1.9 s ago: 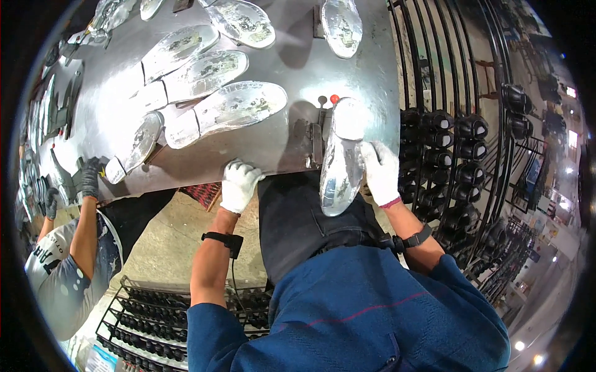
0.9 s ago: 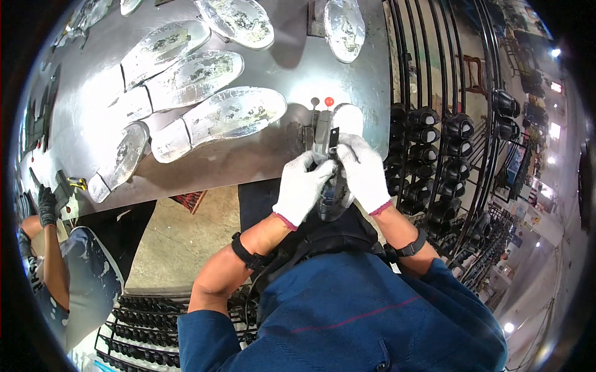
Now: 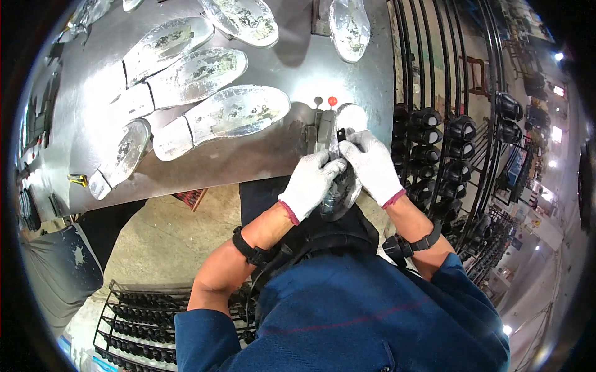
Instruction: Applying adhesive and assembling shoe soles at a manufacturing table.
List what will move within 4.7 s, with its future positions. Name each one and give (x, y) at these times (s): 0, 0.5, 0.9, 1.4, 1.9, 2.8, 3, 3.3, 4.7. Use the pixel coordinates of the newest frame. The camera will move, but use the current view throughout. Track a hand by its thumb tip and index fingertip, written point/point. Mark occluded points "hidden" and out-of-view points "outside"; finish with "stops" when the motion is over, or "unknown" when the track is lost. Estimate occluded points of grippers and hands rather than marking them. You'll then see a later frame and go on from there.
small flat black blade: (342, 139) (346, 127) (346, 124) (345, 123) (345, 125) (349, 126) (350, 126) (354, 148) (349, 127)
left hand: (339, 165)/(338, 162) (340, 172)/(319, 145) (348, 180)/(321, 152) (347, 182)/(320, 149) (345, 181)/(317, 142) (352, 177)/(329, 128) (344, 171)/(323, 138) (335, 165)/(334, 160) (349, 159)/(329, 128)
right hand: (341, 146)/(348, 144) (346, 136)/(354, 135) (346, 136)/(355, 135) (344, 136)/(352, 134) (344, 135)/(353, 133) (352, 138)/(356, 133) (351, 133)/(356, 136) (349, 152)/(353, 162) (349, 137)/(357, 139)

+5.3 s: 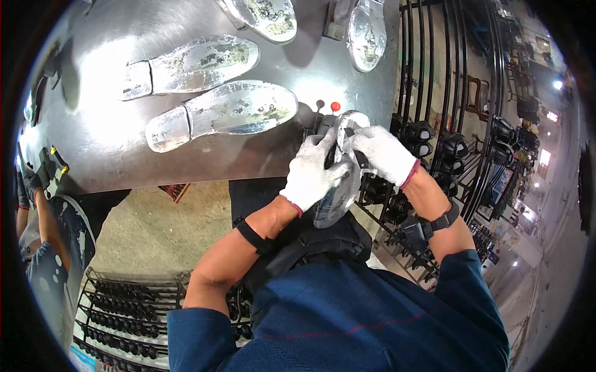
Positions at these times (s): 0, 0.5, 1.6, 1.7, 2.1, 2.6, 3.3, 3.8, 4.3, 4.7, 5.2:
small flat black blade: (350, 134) (348, 134) (350, 131) (354, 136) (351, 133) (347, 131) (349, 146) (348, 147) (347, 146) (352, 167) (357, 170)
right hand: (351, 140)/(346, 151) (349, 146)/(355, 144) (356, 136)/(356, 131) (359, 140)/(358, 134) (355, 139)/(358, 136) (354, 138)/(354, 131) (351, 150)/(357, 148) (350, 154)/(357, 153) (348, 153)/(351, 151) (343, 150)/(337, 152) (349, 149)/(348, 144)

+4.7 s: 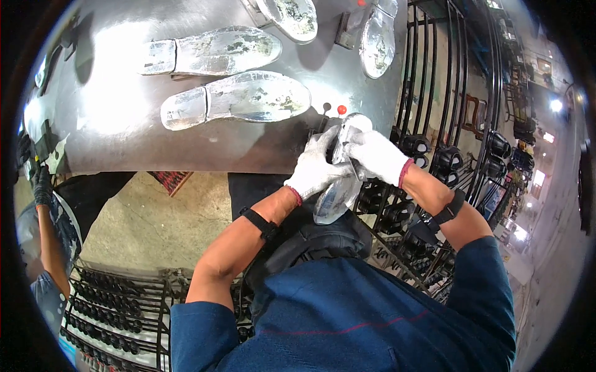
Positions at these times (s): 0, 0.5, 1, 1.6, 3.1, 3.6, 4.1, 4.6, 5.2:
silver metal shoe last: (346, 168) (346, 169) (344, 169) (345, 169) (344, 169) (338, 162) (327, 171) (339, 162) (342, 164)
small flat black blade: (354, 167) (358, 171) (355, 170) (355, 172) (375, 142) (357, 123) (344, 122) (359, 123) (359, 125)
left hand: (351, 172)/(335, 129) (349, 169)/(335, 127) (350, 169)/(335, 129) (348, 168)/(335, 127) (341, 153)/(328, 135) (325, 136)/(315, 133) (316, 140)/(314, 137) (323, 152)/(318, 131) (329, 142)/(329, 135)
right hand: (346, 150)/(340, 152) (351, 150)/(351, 146) (347, 150)/(342, 151) (348, 155)/(348, 148) (385, 123)/(376, 127) (369, 115)/(359, 110) (358, 113)/(345, 113) (372, 110)/(356, 110) (373, 111)/(356, 112)

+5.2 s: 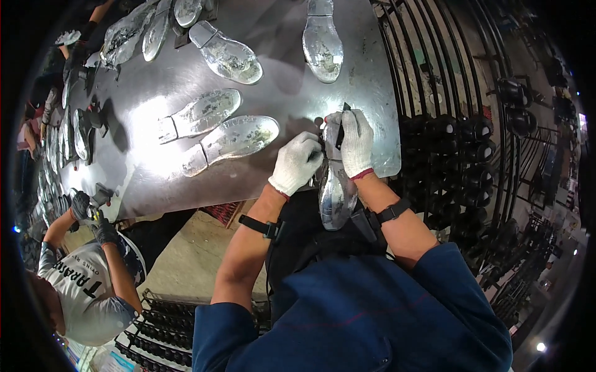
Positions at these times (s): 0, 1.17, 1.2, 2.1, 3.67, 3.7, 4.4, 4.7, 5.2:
small flat black blade: (341, 130) (343, 139) (344, 140) (350, 154) (342, 155) (342, 155) (337, 158) (332, 151) (338, 157)
left hand: (320, 154)/(318, 148) (316, 148)/(316, 138) (316, 149)/(316, 136) (320, 140)/(323, 141) (324, 178)/(327, 172) (326, 181)/(329, 175) (341, 188)/(348, 190) (340, 179)/(344, 181) (342, 186)/(350, 188)
right hand: (347, 112)/(335, 119) (345, 124)/(344, 122) (347, 124)/(345, 122) (339, 157)/(347, 153) (338, 161)/(341, 153) (338, 161)/(341, 153) (334, 161)/(339, 154) (331, 161)/(337, 155) (337, 166)/(343, 159)

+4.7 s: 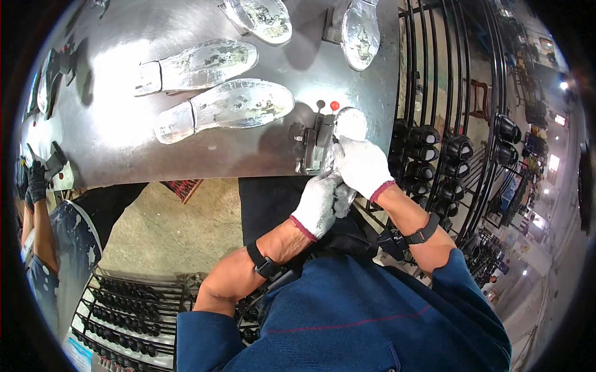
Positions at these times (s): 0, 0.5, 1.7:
left hand: (340, 171)/(346, 175) (341, 179)/(349, 183) (324, 166)/(318, 173)

